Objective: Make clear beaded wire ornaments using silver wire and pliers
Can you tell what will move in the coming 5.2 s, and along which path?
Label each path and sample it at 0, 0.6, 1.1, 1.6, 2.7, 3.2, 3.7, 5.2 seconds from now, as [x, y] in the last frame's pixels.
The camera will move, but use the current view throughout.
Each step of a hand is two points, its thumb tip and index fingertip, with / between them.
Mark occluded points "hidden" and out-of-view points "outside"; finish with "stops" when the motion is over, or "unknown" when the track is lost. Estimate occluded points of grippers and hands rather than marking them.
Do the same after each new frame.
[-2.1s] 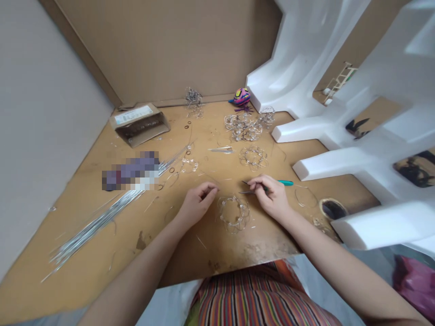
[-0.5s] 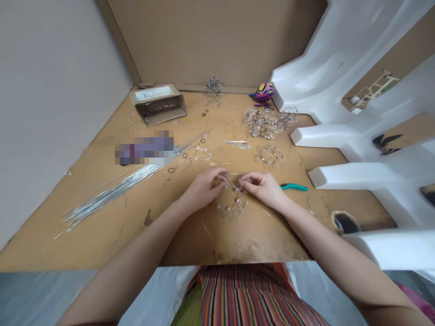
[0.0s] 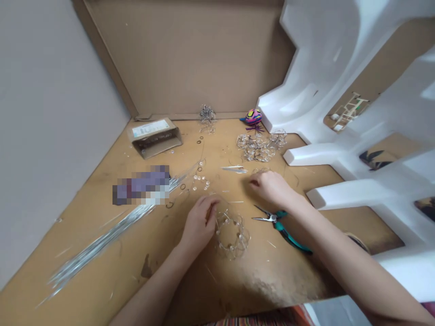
teal-handled needle-nose pliers: [277, 221] [277, 221] [277, 221] [277, 221] [277, 221] [280, 221] [287, 217] [288, 222]
short silver wire piece: hidden [230, 184] [241, 199] [256, 208] [248, 204] [239, 206] [243, 217] [250, 228]
left hand: [215, 208]/[221, 204] [211, 202]/[217, 198] [240, 203]/[239, 210] [259, 211]/[250, 212] [249, 204]/[243, 205] [240, 207]/[236, 210] [242, 213]/[237, 217] [255, 227]/[248, 231]
right hand: [253, 184]/[252, 187] [245, 189]/[241, 188] [253, 200]/[247, 206] [265, 217]/[260, 214] [253, 210]/[251, 207] [295, 240]/[279, 212] [291, 220]/[285, 205] [309, 223]/[296, 222]

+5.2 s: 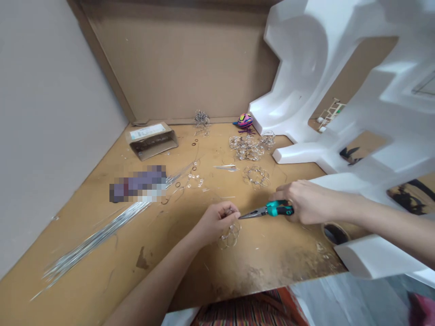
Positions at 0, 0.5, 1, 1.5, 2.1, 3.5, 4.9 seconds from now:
teal-handled needle-nose pliers: [272, 209] [280, 205] [269, 206] [264, 207] [268, 212] [267, 213] [278, 198]
short silver wire piece: [239, 217] [236, 209] [231, 203] [231, 210] [238, 215] [233, 209] [234, 207]
left hand: [243, 214]/[237, 220] [237, 213]/[230, 225] [234, 205]/[226, 215] [234, 206]/[226, 217] [235, 214]/[225, 225] [230, 208]/[224, 219] [230, 208]/[228, 215]
right hand: [291, 210]/[280, 210] [304, 206]/[287, 205] [283, 197]/[267, 191] [276, 197]/[261, 194] [285, 213]/[272, 209] [280, 218]/[267, 205] [241, 204]/[236, 209]

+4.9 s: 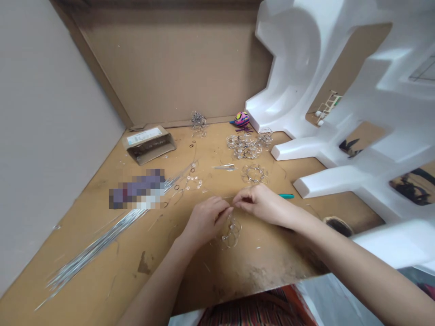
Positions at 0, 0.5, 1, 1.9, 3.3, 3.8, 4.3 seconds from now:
clear beaded wire ring ornament: [228, 232] [231, 229] [236, 226] [236, 231] [235, 218] stops
short silver wire piece: [232, 207] [231, 206] [235, 205] hidden [226, 201] [227, 202] [231, 202]
left hand: [229, 208]/[227, 215] [227, 218]/[234, 213] [228, 216]/[236, 211] [229, 216]/[236, 210] [226, 200]/[227, 204] [226, 201]/[228, 206] [231, 205]/[232, 208]
right hand: [240, 204]/[235, 209] [240, 199]/[241, 201] [241, 205]/[241, 207] [240, 211]/[238, 217] [243, 210]/[241, 210] [246, 212]/[243, 211] [249, 214]/[246, 212]

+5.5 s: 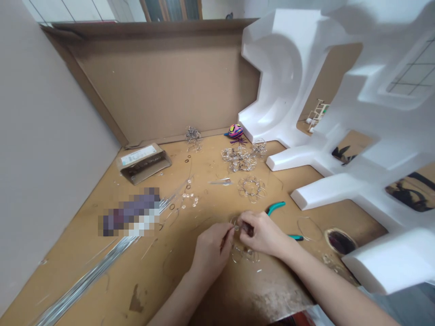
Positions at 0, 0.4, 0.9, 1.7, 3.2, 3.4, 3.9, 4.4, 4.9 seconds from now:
clear beaded wire ring ornament: [243, 242] [245, 243] [246, 241] [246, 249] [244, 233] [244, 233] [243, 234] [242, 230] [243, 235]
short silver wire piece: [235, 226] [237, 229] [238, 232] hidden [228, 221] [229, 222] [229, 220] [234, 223] [236, 229]
right hand: [248, 232]/[243, 233] [248, 232]/[240, 233] [248, 229]/[242, 230] [245, 234]/[240, 235] [250, 225]/[246, 223] [250, 225]/[245, 224] [249, 228]/[245, 226] [249, 226]/[243, 221] [247, 234]/[239, 226]

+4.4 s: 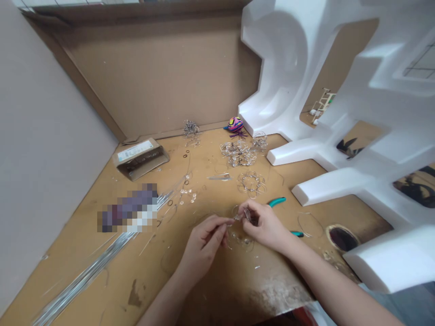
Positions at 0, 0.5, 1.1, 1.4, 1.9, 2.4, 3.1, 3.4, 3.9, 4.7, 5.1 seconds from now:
clear beaded wire ring ornament: [240, 227] [241, 232] [241, 235] [240, 231] [241, 239] [242, 237] [242, 237] [241, 238] [241, 239] [232, 233] [234, 234]
left hand: [226, 226]/[234, 223] [230, 233]/[237, 230] [231, 235]/[236, 234] [228, 222]/[224, 221] [227, 227]/[231, 231] [224, 228]/[230, 225] [225, 228]/[229, 230] [226, 226]/[230, 228] [230, 226]/[228, 228] [224, 224]/[221, 227] [227, 227]/[224, 230]
right hand: [247, 223]/[241, 218] [245, 231]/[237, 223] [245, 231]/[235, 224] [245, 227]/[235, 224] [244, 227]/[233, 224] [246, 224]/[235, 220] [245, 226]/[232, 220] [245, 230]/[231, 225] [244, 230]/[231, 227] [236, 231]/[237, 226] [241, 230]/[240, 229]

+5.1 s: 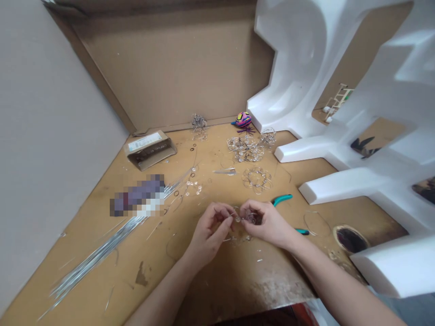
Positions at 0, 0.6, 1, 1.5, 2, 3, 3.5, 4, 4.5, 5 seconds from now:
clear beaded wire ring ornament: [238, 225] [235, 227] [236, 227] [236, 231] [236, 234] [237, 234] [239, 235] [238, 235] [237, 235] [233, 237]
left hand: [231, 218]/[229, 221] [226, 214]/[225, 218] [227, 216]/[226, 221] [229, 217]/[228, 224] [229, 220]/[226, 227] [234, 222]/[238, 227] [232, 226]/[235, 234] [231, 223]/[234, 232] [231, 227]/[233, 233] [225, 211]/[228, 219]
right hand: [245, 223]/[244, 221] [241, 224]/[242, 220] [242, 223]/[241, 222] [243, 228]/[239, 228] [246, 230]/[240, 231] [247, 230]/[243, 230] [242, 232]/[237, 232] [245, 231]/[239, 231] [244, 232]/[240, 231] [239, 227]/[237, 224]

